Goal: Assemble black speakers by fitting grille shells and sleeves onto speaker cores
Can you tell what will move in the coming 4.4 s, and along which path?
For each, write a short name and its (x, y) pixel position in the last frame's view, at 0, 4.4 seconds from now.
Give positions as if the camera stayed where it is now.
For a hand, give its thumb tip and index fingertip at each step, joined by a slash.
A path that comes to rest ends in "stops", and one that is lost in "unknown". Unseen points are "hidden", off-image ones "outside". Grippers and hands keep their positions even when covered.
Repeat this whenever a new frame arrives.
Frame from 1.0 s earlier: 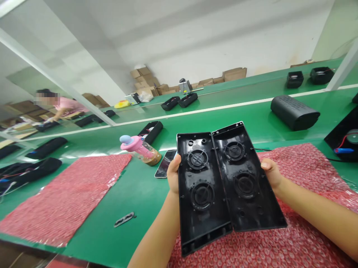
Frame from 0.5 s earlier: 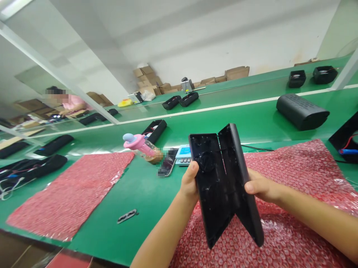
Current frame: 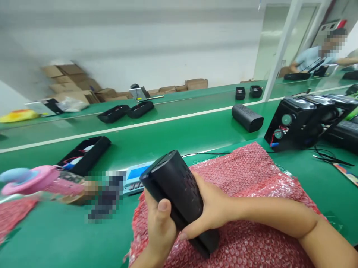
black grille shell: (171, 208) (268, 173)
black grille shell: (185, 199) (270, 165)

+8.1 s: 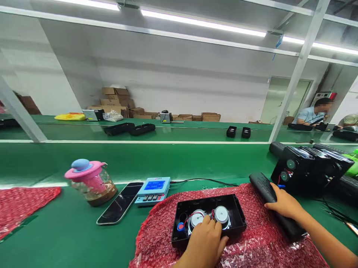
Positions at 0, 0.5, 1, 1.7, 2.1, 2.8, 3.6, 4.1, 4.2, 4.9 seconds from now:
black grille shell: (275, 204) (258, 191) (203, 188) (213, 212) (215, 216) (213, 216) (211, 218) (215, 217) (216, 218) (211, 214)
black speaker core with two drivers: (208, 219) (212, 233) (212, 233) (212, 233) (212, 233) (212, 233) (212, 233) (212, 233) (212, 233) (203, 233)
left hand: (224, 241)/(220, 234) (185, 195)/(187, 186) (202, 224)/(201, 187) (184, 195)/(188, 197) (189, 195)/(189, 203) (186, 200)/(190, 203) (195, 202)/(196, 204) (207, 215)/(202, 205) (208, 214)/(202, 204) (207, 203)/(201, 204)
right hand: (266, 203)/(270, 183) (261, 179)/(247, 186) unknown

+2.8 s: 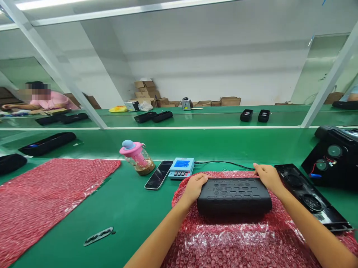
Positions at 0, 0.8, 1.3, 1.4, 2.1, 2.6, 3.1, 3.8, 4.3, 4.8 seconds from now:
black speaker core with two drivers: (234, 213) (234, 213) (234, 213) (234, 213) (224, 208) hidden hidden hidden hidden hidden
left hand: (208, 178)/(211, 180) (216, 180)/(217, 182) (228, 193)/(222, 183) (229, 192)/(222, 183) (228, 183)/(222, 183) (221, 217)/(222, 188) stops
right hand: (252, 164)/(256, 177) (223, 179)/(233, 185) (227, 177)/(231, 179) (233, 167)/(231, 168) (228, 208)/(226, 177) (223, 218)/(223, 183) stops

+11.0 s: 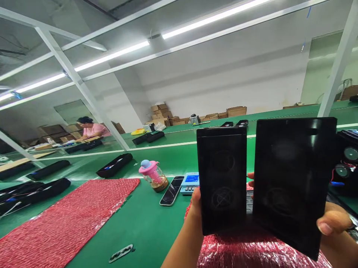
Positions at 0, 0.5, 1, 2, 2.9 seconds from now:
black grille shell: (222, 181) (223, 181) (224, 181) (234, 182) (237, 184)
black grille shell: (291, 182) (285, 182) (280, 181) (267, 182) (261, 183)
left hand: (197, 189)/(234, 178) (195, 185)/(229, 178) (198, 181)/(225, 175) (222, 184)/(238, 173) (236, 188)/(224, 171)

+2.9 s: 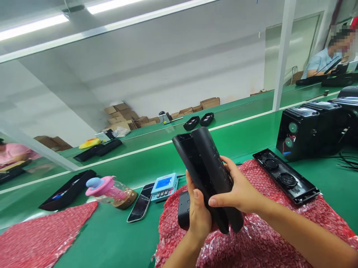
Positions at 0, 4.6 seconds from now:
black grille shell: (193, 206) (214, 194)
black speaker core with two drivers: (193, 223) (218, 215)
black grille shell: (218, 175) (285, 167)
left hand: (194, 187)/(187, 171) (211, 223)/(209, 201)
right hand: (206, 207)/(216, 158) (230, 194)/(224, 181)

